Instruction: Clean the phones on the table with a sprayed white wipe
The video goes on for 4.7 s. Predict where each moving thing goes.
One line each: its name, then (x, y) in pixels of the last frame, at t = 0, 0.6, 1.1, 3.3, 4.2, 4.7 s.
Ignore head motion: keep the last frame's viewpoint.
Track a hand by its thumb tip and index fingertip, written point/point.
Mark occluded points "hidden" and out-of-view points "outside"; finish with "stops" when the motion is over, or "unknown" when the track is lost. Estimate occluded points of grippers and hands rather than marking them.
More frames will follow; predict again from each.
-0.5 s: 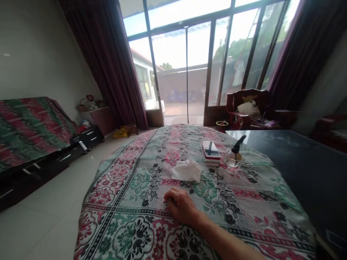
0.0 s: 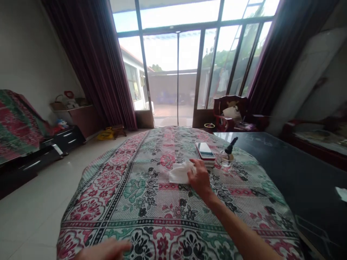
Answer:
white smartphone: (204, 149) (204, 149) (204, 149) (190, 140) (114, 167) (114, 168)
stack of phones: (206, 159) (206, 159) (206, 159) (193, 148) (112, 177) (113, 176)
left hand: (141, 221)/(147, 214) (175, 168)/(175, 165) (172, 161)/(172, 161) (190, 146)/(189, 142) (110, 171)/(112, 163) (109, 172)/(110, 165)
right hand: (190, 170)/(188, 163) (193, 170)/(191, 166) (195, 166)/(193, 166) (188, 137)/(188, 137) unknown

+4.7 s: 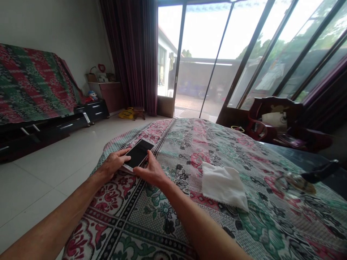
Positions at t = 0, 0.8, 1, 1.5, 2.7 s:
stack of phones: (136, 164) (138, 161) (139, 158) (142, 155) (134, 163)
left hand: (132, 157)/(133, 148) (128, 151)/(128, 149) (136, 156)/(129, 146) (139, 159)/(130, 146) (211, 174)/(205, 172)
right hand: (132, 172)/(146, 151) (130, 174)/(146, 148) (130, 174)/(144, 148) (140, 172)/(145, 147) (238, 176)/(236, 174)

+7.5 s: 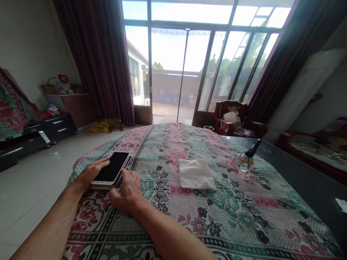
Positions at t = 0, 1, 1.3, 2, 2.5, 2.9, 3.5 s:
white smartphone: (112, 168) (110, 171) (110, 170) (146, 189) (161, 184) (165, 184) (172, 185)
left hand: (112, 162)/(112, 157) (109, 164)/(110, 161) (107, 162)/(107, 157) (140, 187)/(144, 181) (146, 182)/(143, 176) (148, 178)/(152, 175) (163, 195)/(161, 190)
right hand: (114, 190)/(118, 176) (111, 199)/(118, 177) (106, 200)/(118, 172) (160, 197)/(153, 185) (176, 181)/(170, 174) (186, 170)/(179, 167) (210, 160)/(208, 161)

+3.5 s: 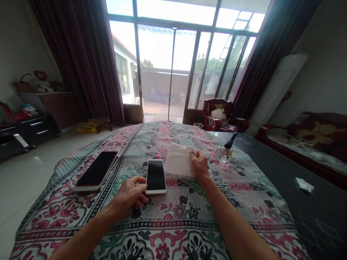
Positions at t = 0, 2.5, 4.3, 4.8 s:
white wipe: (180, 160) (159, 154) (159, 155) (155, 151)
white smartphone: (156, 176) (158, 184) stops
clear spray bottle with black trigger: (226, 151) (188, 155) (185, 160) (179, 163)
left hand: (148, 185)/(146, 182) (150, 144)/(158, 144) (151, 145)/(159, 144) (145, 142)/(155, 140)
right hand: (191, 152)/(190, 153) (189, 160)/(188, 149) (185, 154)/(201, 140) (177, 156)/(185, 141)

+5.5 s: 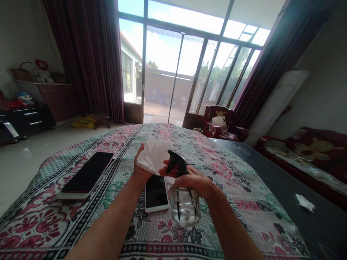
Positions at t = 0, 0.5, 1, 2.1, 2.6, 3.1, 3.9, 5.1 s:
white wipe: (155, 155) (160, 159) (160, 158) (158, 157) (159, 158) (162, 171) (169, 179) (150, 173)
clear spray bottle with black trigger: (183, 194) (186, 186) (191, 193) (210, 169) stops
left hand: (144, 143)/(158, 141) (152, 145)/(165, 145) (151, 145)/(164, 144) (149, 146)/(158, 144) (150, 145)/(161, 145) (154, 151)/(167, 153) (168, 172)/(169, 173) (145, 170)/(151, 168)
right hand: (177, 183)/(165, 166) (181, 173)/(173, 159) (184, 180)/(172, 166) (201, 164)/(219, 151) (209, 171)/(217, 156) (173, 158)/(167, 164) (173, 167)/(168, 167) (152, 178)/(147, 178)

